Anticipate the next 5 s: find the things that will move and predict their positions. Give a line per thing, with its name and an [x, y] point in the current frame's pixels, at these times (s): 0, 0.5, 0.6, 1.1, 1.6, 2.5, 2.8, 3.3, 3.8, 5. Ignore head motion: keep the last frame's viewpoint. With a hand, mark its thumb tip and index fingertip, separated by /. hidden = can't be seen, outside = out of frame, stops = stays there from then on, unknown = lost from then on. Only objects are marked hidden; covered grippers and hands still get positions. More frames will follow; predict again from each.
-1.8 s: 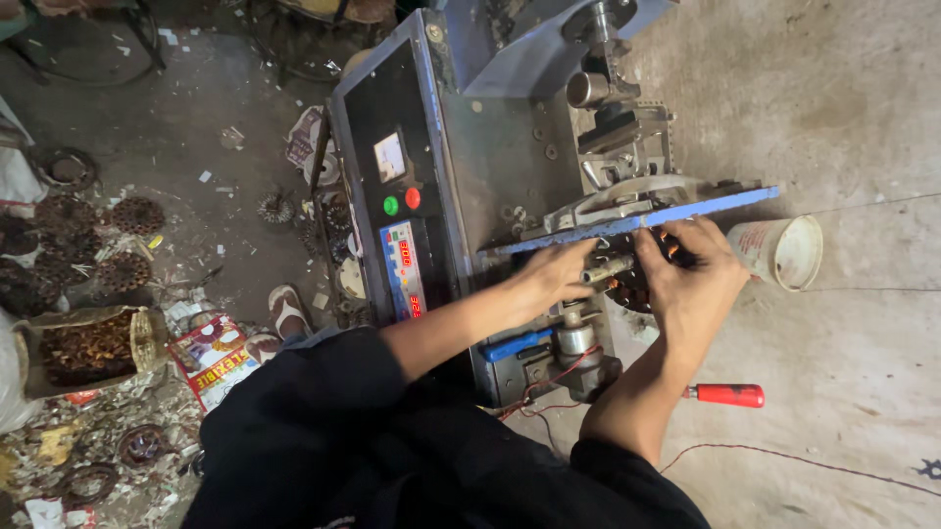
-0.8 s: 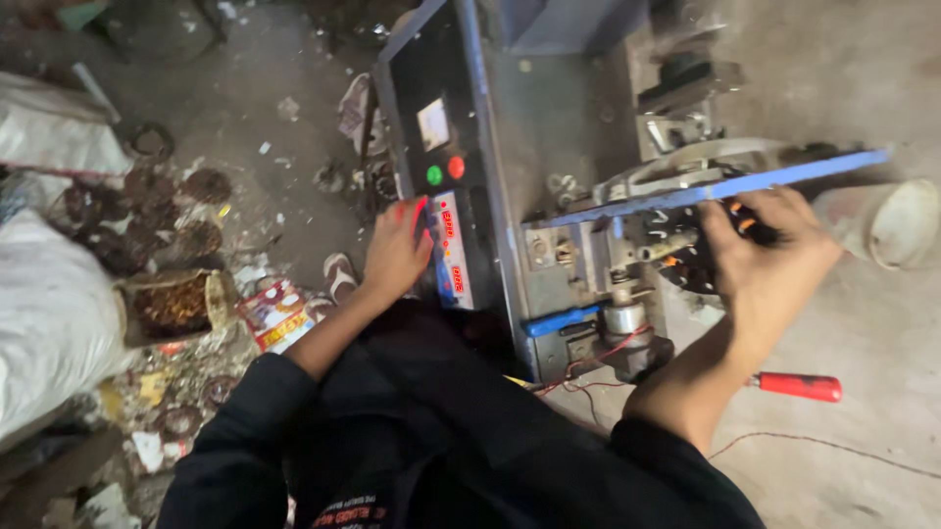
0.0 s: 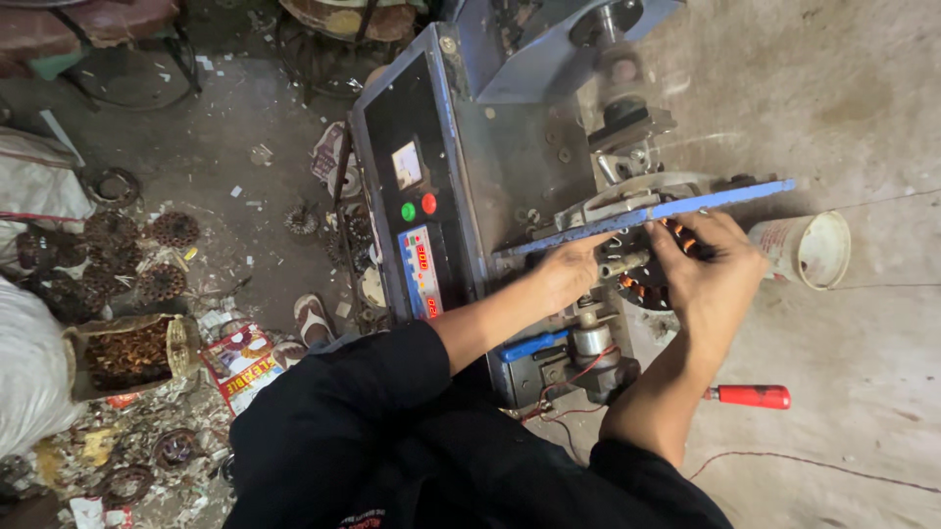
black fan stator with copper coils and metal shaft: [651, 263] [655, 259] [655, 259] [646, 273] [641, 276] stops
left hand: [606, 248]/[624, 224] [603, 243]/[636, 222] [606, 244]/[634, 224] [595, 246]/[613, 232] [591, 250]/[605, 237] [584, 257]/[602, 240] [591, 254]/[604, 242] [583, 266]/[605, 237] [589, 256]/[604, 238] [576, 274]/[605, 239]
right hand: [656, 228]/[676, 211] [660, 228]/[682, 214] [659, 229]/[681, 216] [654, 239]/[672, 218] [650, 242]/[669, 220] [652, 247]/[668, 220] [651, 245]/[668, 223] [652, 249]/[667, 225] stops

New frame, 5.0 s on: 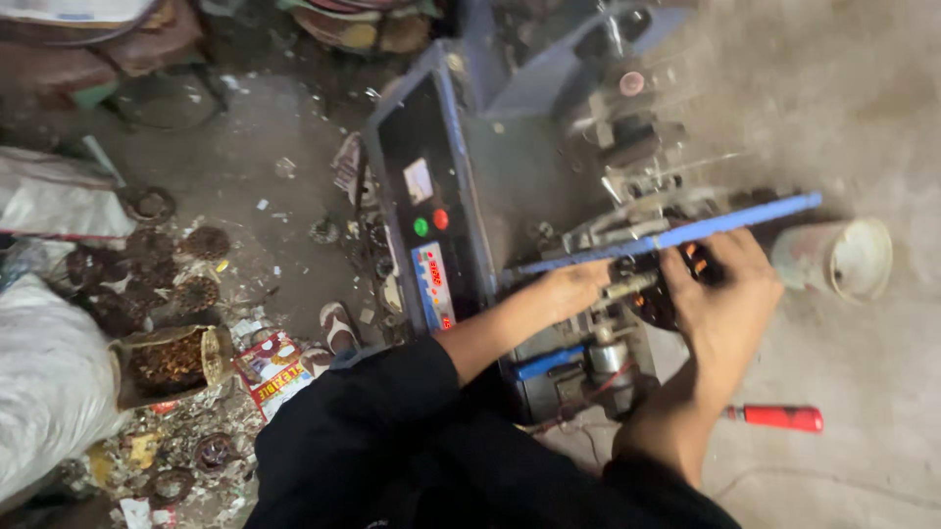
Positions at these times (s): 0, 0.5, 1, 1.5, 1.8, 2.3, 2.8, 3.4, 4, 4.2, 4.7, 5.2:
left hand: [596, 272]/[629, 235] [605, 260]/[621, 235] [605, 254]/[625, 232] [591, 277]/[622, 237] [607, 262]/[622, 240] [606, 262]/[621, 240] [614, 255]/[625, 241] [601, 261]/[624, 234] [603, 262]/[622, 236] [608, 256]/[622, 236] stops

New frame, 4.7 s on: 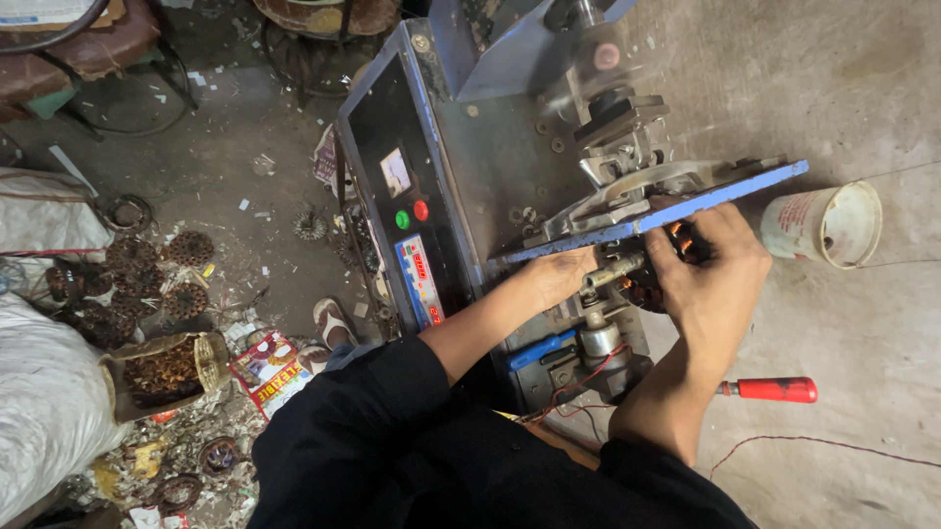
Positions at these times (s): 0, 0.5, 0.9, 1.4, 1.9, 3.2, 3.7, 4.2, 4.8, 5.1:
black fan stator with copper coils and metal shaft: [650, 262] [650, 263] [648, 256] [647, 259] [646, 260] [644, 260] [635, 263] [637, 251] [630, 267] [621, 276]
left hand: [598, 239]/[613, 216] [601, 237]/[617, 212] [595, 237]/[623, 217] [579, 258]/[613, 204] [578, 253]/[614, 207] [575, 116]/[534, 39] [558, 316]/[561, 276] [616, 278]/[601, 213] [615, 298]/[625, 246] [607, 300]/[607, 241]
right hand: [654, 228]/[672, 200] [655, 230]/[673, 202] [652, 225]/[673, 207] [652, 228]/[673, 202] [651, 230]/[666, 197] [641, 236]/[655, 199] [642, 234]/[657, 198] [641, 215]/[662, 191] [636, 267]/[682, 262] [625, 272]/[676, 236]

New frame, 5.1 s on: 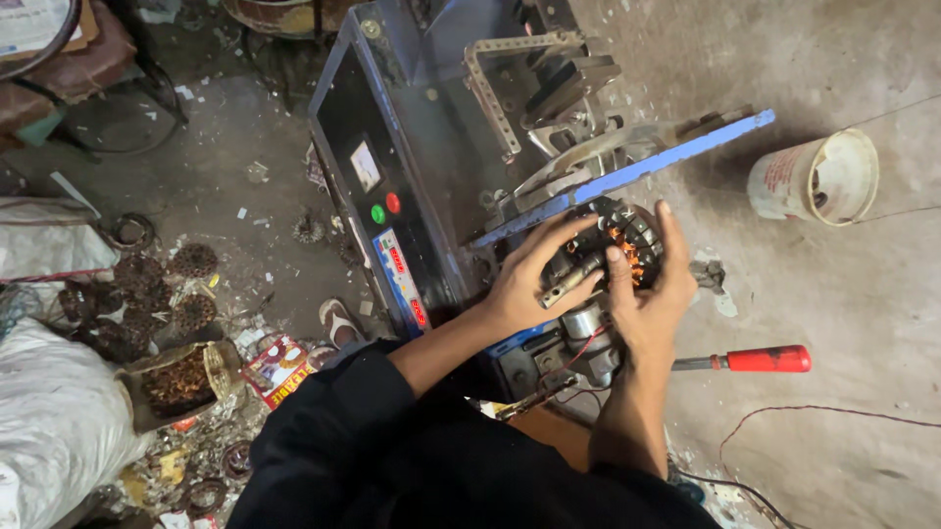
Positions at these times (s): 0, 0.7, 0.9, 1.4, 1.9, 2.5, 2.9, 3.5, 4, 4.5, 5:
black fan stator with copper coils and metal shaft: [607, 253] [651, 240] [651, 233] [651, 225] [655, 225] [633, 232] [632, 225] [648, 217] [648, 220] [645, 227] [642, 226]
left hand: [595, 279]/[588, 218] [596, 200]/[618, 188] [605, 199]/[623, 187] [603, 211]/[622, 188] [603, 193]/[628, 182] [406, 218]/[388, 198] [382, 209]/[370, 197] [568, 208]/[591, 201] [597, 185]/[617, 173] [586, 213]/[611, 173] [571, 233]/[616, 178]
right hand: [613, 248]/[662, 206] [658, 223]/[675, 199] [653, 213]/[671, 186] [643, 193]/[657, 167] [644, 186]/[666, 170] [636, 189]/[659, 167] [635, 186]/[655, 162] [637, 182]/[659, 161] [635, 185]/[657, 163] [638, 194]/[658, 170] [639, 196]/[660, 173]

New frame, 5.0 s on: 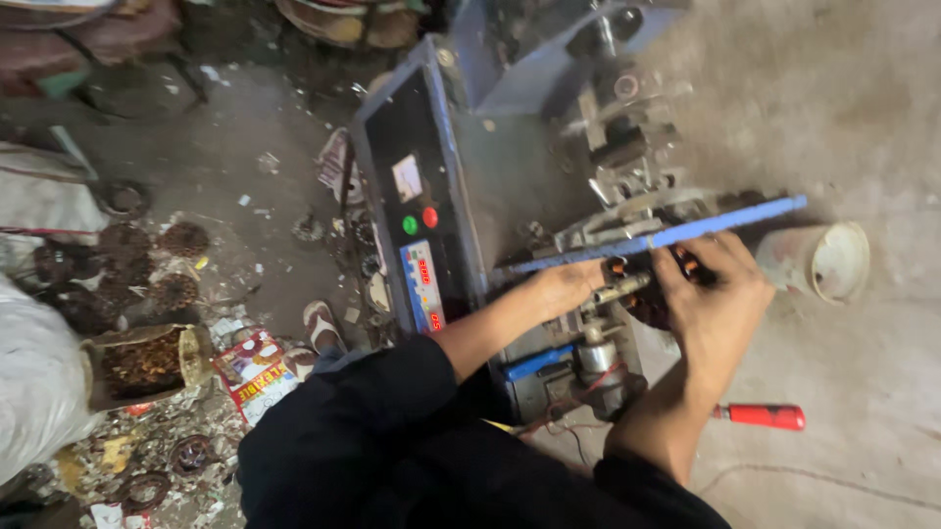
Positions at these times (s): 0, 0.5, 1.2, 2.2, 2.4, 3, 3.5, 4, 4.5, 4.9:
black fan stator with copper coils and metal shaft: [656, 281] [659, 270] [666, 255] [663, 249] [662, 257] [649, 286] stops
left hand: [588, 276]/[631, 232] [597, 260]/[645, 228] [599, 254]/[644, 218] [602, 250]/[640, 215] [599, 256]/[637, 220] [577, 279]/[614, 246] [574, 280]/[614, 244] [575, 274]/[616, 240] stops
right hand: [661, 254]/[683, 236] [666, 240]/[687, 229] [668, 227]/[691, 218] [666, 227]/[677, 217] [666, 234]/[684, 223] [653, 257]/[670, 229] stops

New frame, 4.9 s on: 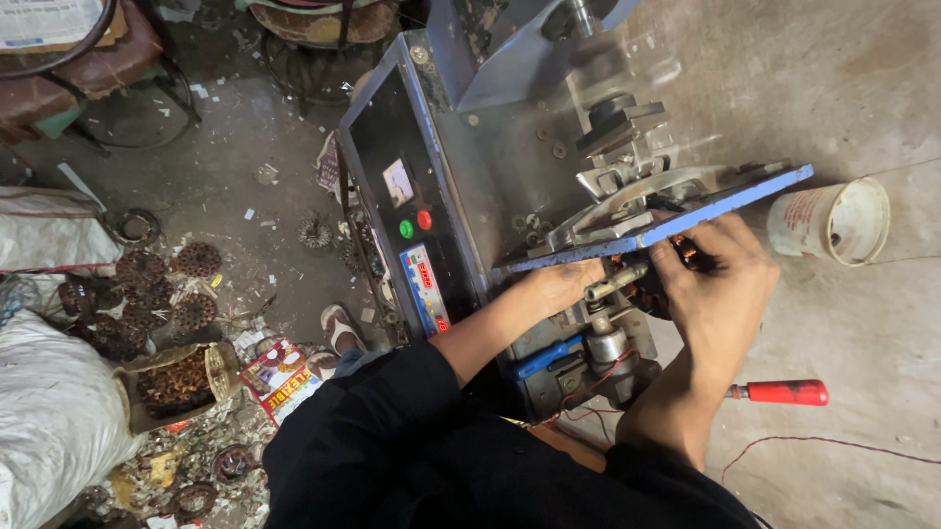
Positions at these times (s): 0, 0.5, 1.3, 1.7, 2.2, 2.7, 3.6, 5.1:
left hand: [584, 261]/[616, 225] [602, 259]/[625, 226] [610, 253]/[631, 220] [599, 257]/[637, 220] [629, 242]/[637, 230] [631, 253]/[637, 232] [599, 258]/[626, 220] [626, 247]/[636, 230]

